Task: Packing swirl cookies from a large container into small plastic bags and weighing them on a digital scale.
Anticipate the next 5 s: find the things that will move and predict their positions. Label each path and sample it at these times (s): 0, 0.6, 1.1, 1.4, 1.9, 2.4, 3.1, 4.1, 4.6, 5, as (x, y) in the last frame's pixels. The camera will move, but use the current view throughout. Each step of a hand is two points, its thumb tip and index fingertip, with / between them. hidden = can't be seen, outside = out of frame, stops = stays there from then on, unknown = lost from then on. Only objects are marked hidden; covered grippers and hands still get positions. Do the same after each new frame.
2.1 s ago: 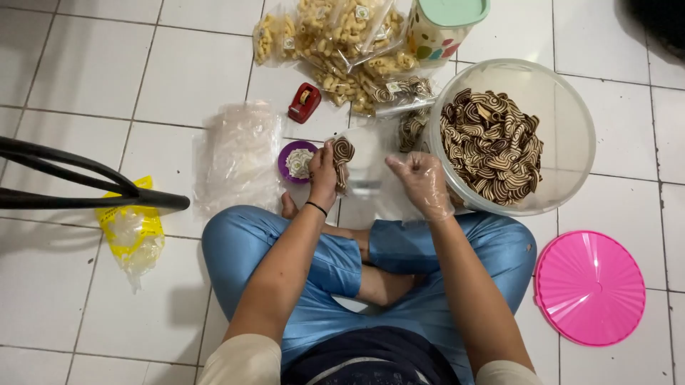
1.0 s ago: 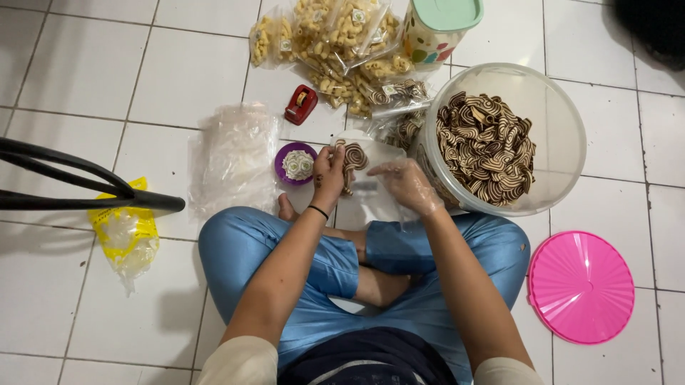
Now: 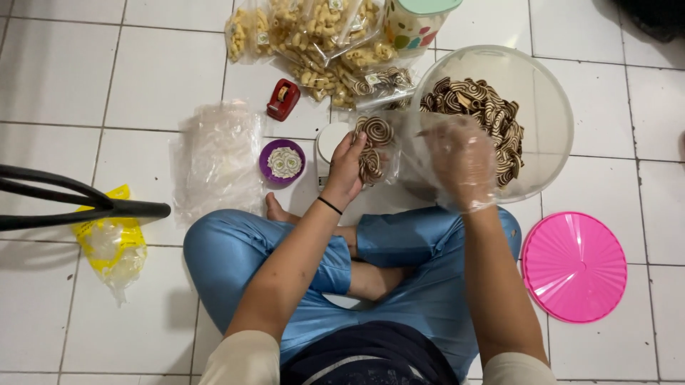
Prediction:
clear plastic bag of swirl cookies: (383, 148) (336, 145) (347, 144) (345, 143) (347, 145) (347, 145) (347, 145) (329, 153) (335, 159) (311, 140)
left hand: (362, 135)/(369, 133) (314, 132)/(326, 137) (328, 138)/(327, 143) (319, 152)/(320, 149) (313, 151)/(317, 149) (316, 155)/(319, 152) (324, 159)/(326, 158) (303, 124)/(302, 137) (308, 134)/(325, 146) (283, 133)/(301, 140)
right hand: (431, 130)/(434, 134) (346, 185)/(374, 153) (366, 130)/(368, 134) (363, 131)/(362, 138) (376, 154)/(379, 142) (376, 163)/(378, 156) (374, 158)/(390, 140) (364, 155)/(354, 131) (366, 139)/(362, 99) (387, 123)/(385, 122)

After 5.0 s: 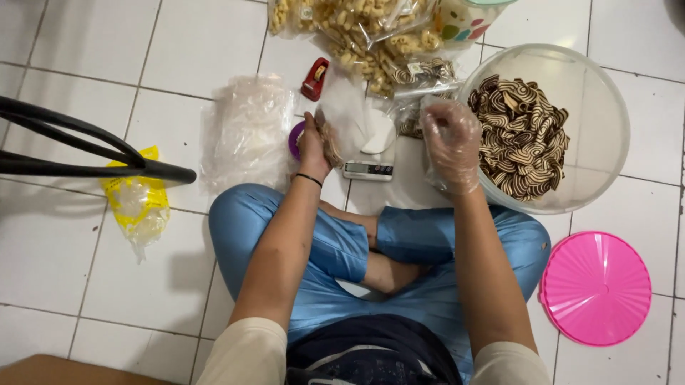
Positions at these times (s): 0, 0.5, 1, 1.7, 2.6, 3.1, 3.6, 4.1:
clear plastic bag of swirl cookies: (338, 123) (279, 103) (280, 99) (287, 97) stops
left hand: (311, 113)/(327, 122) (241, 89)/(264, 89) (241, 97)/(259, 100) (244, 91)/(264, 93) stops
right hand: (422, 113)/(421, 112) (396, 131)/(394, 125) (306, 147)/(311, 149) (308, 138)/(313, 132) (315, 150)/(325, 151) (326, 142)/(332, 145) (326, 143)/(327, 143) (328, 143)/(329, 139)

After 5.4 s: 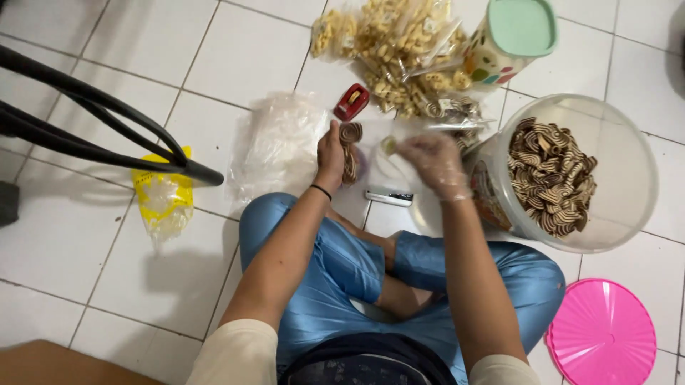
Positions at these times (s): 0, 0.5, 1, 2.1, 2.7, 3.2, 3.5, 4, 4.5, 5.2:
clear plastic bag of swirl cookies: (366, 152) (377, 178) (380, 185) (383, 213) (403, 197) (397, 200) (401, 203) (409, 204) (406, 206) (403, 201)
small yellowish sachet: (389, 144) (377, 179) hidden hidden (400, 202) (392, 207) (396, 207) (403, 209) (398, 212) hidden
left hand: (332, 121)/(350, 139) (357, 142)/(360, 154) (361, 146)/(360, 151) (392, 193)/(400, 213) (389, 180)/(394, 183) (380, 170)/(385, 184) (385, 169)/(384, 184) (389, 180)/(394, 185) (392, 182)/(397, 185) (394, 178)/(398, 177)
right hand: (393, 146)/(400, 145) (375, 184)/(384, 182) (380, 186)/(381, 184) (407, 205)/(410, 203) (421, 187)/(423, 187) (414, 194)/(416, 195) (421, 191)/(423, 190) (425, 189)/(429, 189) (427, 186)/(423, 186) (434, 181)/(428, 182)

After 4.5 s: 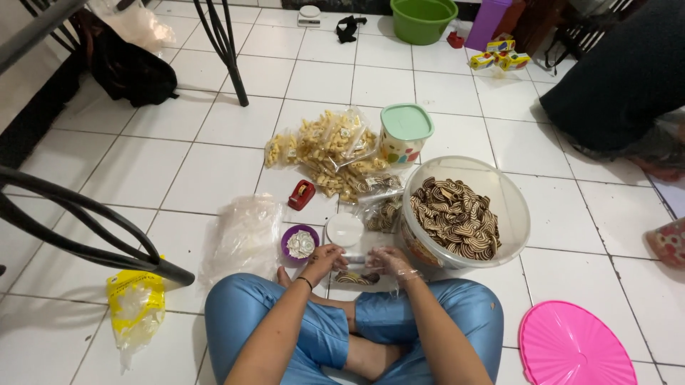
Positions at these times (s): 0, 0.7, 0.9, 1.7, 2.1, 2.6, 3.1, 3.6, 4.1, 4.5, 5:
clear plastic bag of swirl cookies: (358, 269) (354, 266) (355, 268) (352, 264) (350, 270) (349, 274) (347, 270) (351, 267) (358, 250) (356, 260) (361, 256)
small yellowish sachet: (352, 276) hidden hidden hidden hidden hidden hidden hidden (355, 257) (353, 266) (356, 261)
left hand: (341, 250)/(346, 252) (342, 247)/(345, 246) (342, 248)/(345, 248) (342, 253)/(343, 255) (334, 251)/(339, 261) (331, 250)/(334, 255) (331, 255)/(336, 263) (331, 256)/(339, 264) (345, 244)/(343, 243) (343, 242)/(340, 250) (340, 241)/(338, 255)
right hand: (370, 248)/(369, 251) (374, 242)/(372, 246) (374, 242)/(375, 244) (374, 246)/(379, 242) (371, 244)/(379, 246) (377, 252)/(375, 251) (375, 242)/(373, 243) (383, 230)/(379, 231) (375, 238)/(374, 243) (364, 248)/(367, 253) (369, 240)/(370, 242)

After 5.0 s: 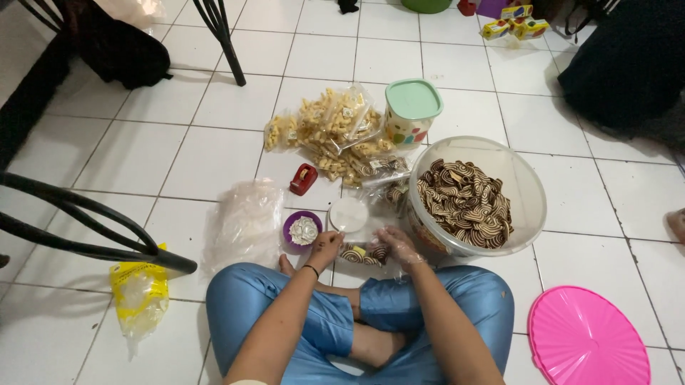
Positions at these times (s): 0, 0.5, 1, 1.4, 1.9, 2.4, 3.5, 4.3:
clear plastic bag of swirl cookies: (364, 246) (359, 248) (357, 254) (358, 257) (357, 256) (355, 257) (358, 254) (351, 266)
left hand: (343, 231)/(341, 245) (342, 226)/(336, 245) (345, 237)/(348, 238) (339, 234)/(341, 234) (338, 237)/(343, 235) (333, 234)/(339, 233) (335, 238)/(341, 236) (346, 251)/(348, 248)
right hand: (372, 230)/(373, 231) (371, 232)/(373, 233) (382, 228)/(382, 230) (380, 232)/(381, 232) (382, 239)/(381, 237) (370, 238)/(373, 234) (382, 226)/(382, 229) (381, 244)/(382, 244)

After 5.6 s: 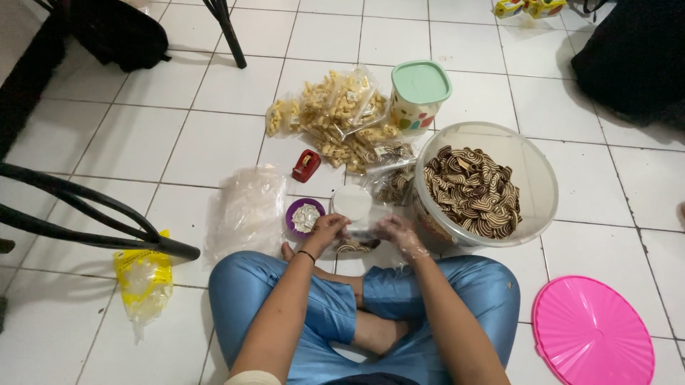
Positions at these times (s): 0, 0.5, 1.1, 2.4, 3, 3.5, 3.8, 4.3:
right hand: (384, 215)/(385, 211) (385, 217)/(387, 219) (374, 220)/(377, 218) stops

